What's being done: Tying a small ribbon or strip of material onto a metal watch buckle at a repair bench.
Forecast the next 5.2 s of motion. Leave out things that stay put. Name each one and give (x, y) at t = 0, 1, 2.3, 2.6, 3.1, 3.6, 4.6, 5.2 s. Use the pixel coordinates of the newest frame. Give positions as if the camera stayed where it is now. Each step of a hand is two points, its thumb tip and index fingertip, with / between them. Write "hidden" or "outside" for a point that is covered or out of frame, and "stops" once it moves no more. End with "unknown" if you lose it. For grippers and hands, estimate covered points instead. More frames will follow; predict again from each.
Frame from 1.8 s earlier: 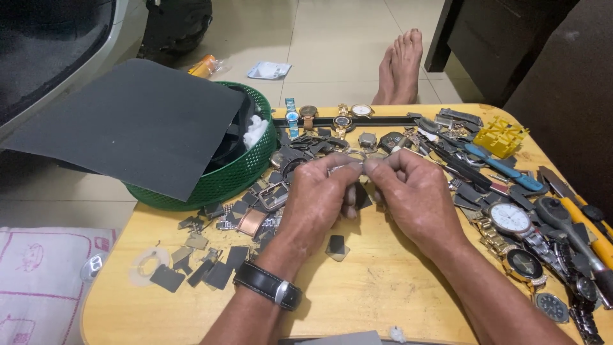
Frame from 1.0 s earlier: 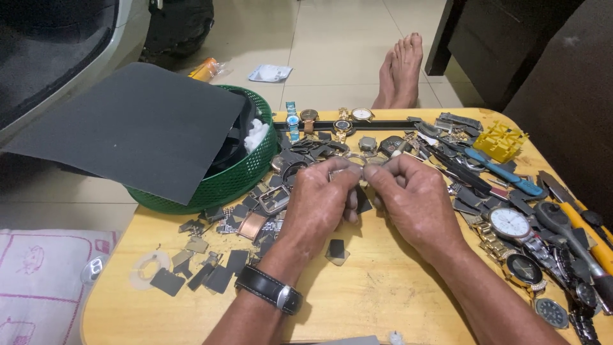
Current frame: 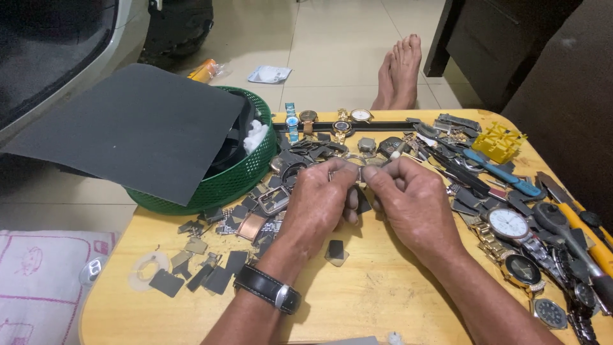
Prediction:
silver metal watch band with buckle: (360, 173) (359, 175) (362, 171) (362, 172) (357, 173) (358, 173) (366, 176) (374, 177)
left hand: (349, 175)/(360, 175) (349, 170)/(363, 179) (354, 167)/(366, 176) (352, 168)/(366, 178) (348, 165)/(366, 179) (351, 166)/(367, 179) (353, 171)/(364, 177) (360, 181)/(370, 184)
right hand: (370, 171)/(374, 185) (371, 173)/(371, 187) (372, 167)/(373, 181) (374, 166)/(372, 182) (364, 175)/(366, 190) (367, 172)/(371, 187) (376, 170)/(380, 157) (384, 167)/(386, 150)

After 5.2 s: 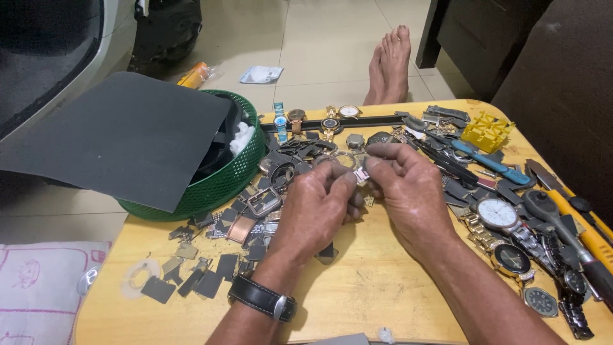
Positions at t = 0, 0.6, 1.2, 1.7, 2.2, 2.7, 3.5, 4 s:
silver metal watch band with buckle: (360, 175) (353, 166) (350, 179) (362, 162) (362, 174) (348, 166) (363, 163) (360, 165)
left hand: (346, 180)/(357, 183) (337, 173)/(348, 176) (339, 173)/(357, 167) (345, 183)/(353, 173) (355, 187)/(359, 184) (343, 176)/(352, 170) (349, 185)/(356, 165) (350, 188)/(359, 169)
right hand: (369, 165)/(372, 148) (363, 170)/(367, 151) (351, 167)/(361, 156) (356, 167)/(368, 151) (367, 155)/(378, 147) (357, 164)/(364, 155) (355, 169)/(368, 151) (359, 165)/(372, 153)

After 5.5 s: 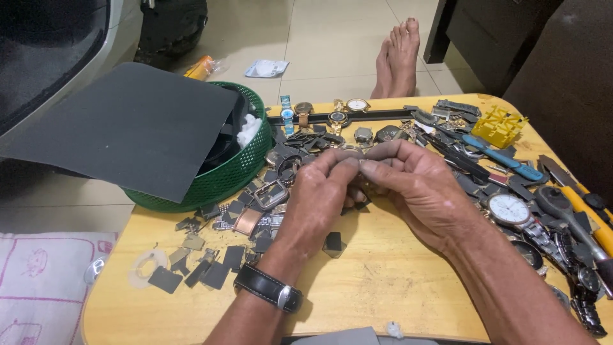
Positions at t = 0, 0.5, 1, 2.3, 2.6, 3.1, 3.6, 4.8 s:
silver metal watch band with buckle: (360, 165) (364, 165) (354, 163) (360, 166) (368, 186) (365, 170) (369, 175) (368, 170)
left hand: (351, 163)/(363, 158) (360, 169)/(359, 162) (365, 170)/(357, 158) (352, 164)/(344, 139) (356, 173)/(350, 143) (355, 169)/(368, 174) (358, 170)/(361, 168) (356, 169)/(366, 169)
right hand: (361, 162)/(365, 151) (373, 156)/(376, 148) (375, 155)/(379, 148) (367, 156)/(370, 163) (367, 157)/(371, 168) (369, 154)/(373, 167) (370, 153)/(374, 169) (366, 142)/(374, 166)

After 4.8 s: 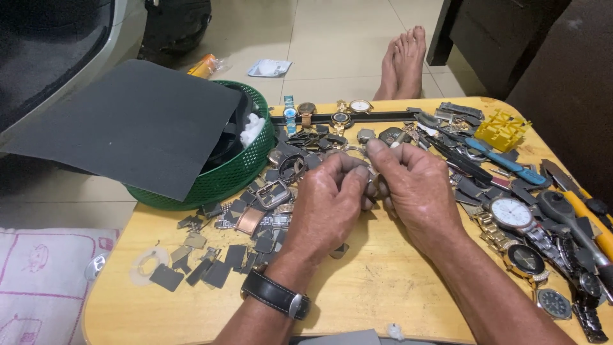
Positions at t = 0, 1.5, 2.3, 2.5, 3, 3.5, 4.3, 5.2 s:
right hand: (369, 145)/(376, 169) (362, 157)/(368, 166) (366, 161)/(375, 140) (366, 159)/(370, 146) (374, 153)/(376, 148) (382, 153)/(388, 154) (366, 157)/(374, 154) (365, 163)/(371, 159)

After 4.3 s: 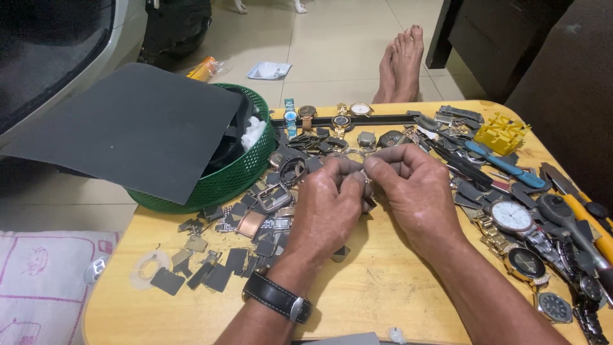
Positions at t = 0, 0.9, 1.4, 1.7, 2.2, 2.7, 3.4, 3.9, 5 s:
silver metal watch band with buckle: (366, 176) (362, 175) (365, 176) (365, 176) (367, 176) (366, 179) (370, 177) (365, 167) (378, 173)
left hand: (353, 179)/(362, 174) (349, 177)/(360, 171) (351, 179)/(363, 173) (351, 179)/(363, 172) (350, 177)/(362, 171) (353, 177)/(363, 175) (355, 181)/(364, 177) (349, 175)/(356, 155) (373, 182)/(374, 172)
right hand: (367, 161)/(374, 158) (366, 166)/(372, 162) (367, 165)/(374, 163) (370, 164)/(376, 160) (374, 161)/(374, 175) (368, 169)/(373, 178) (375, 163)/(375, 176) (363, 176)/(370, 159) (385, 148)/(380, 163)

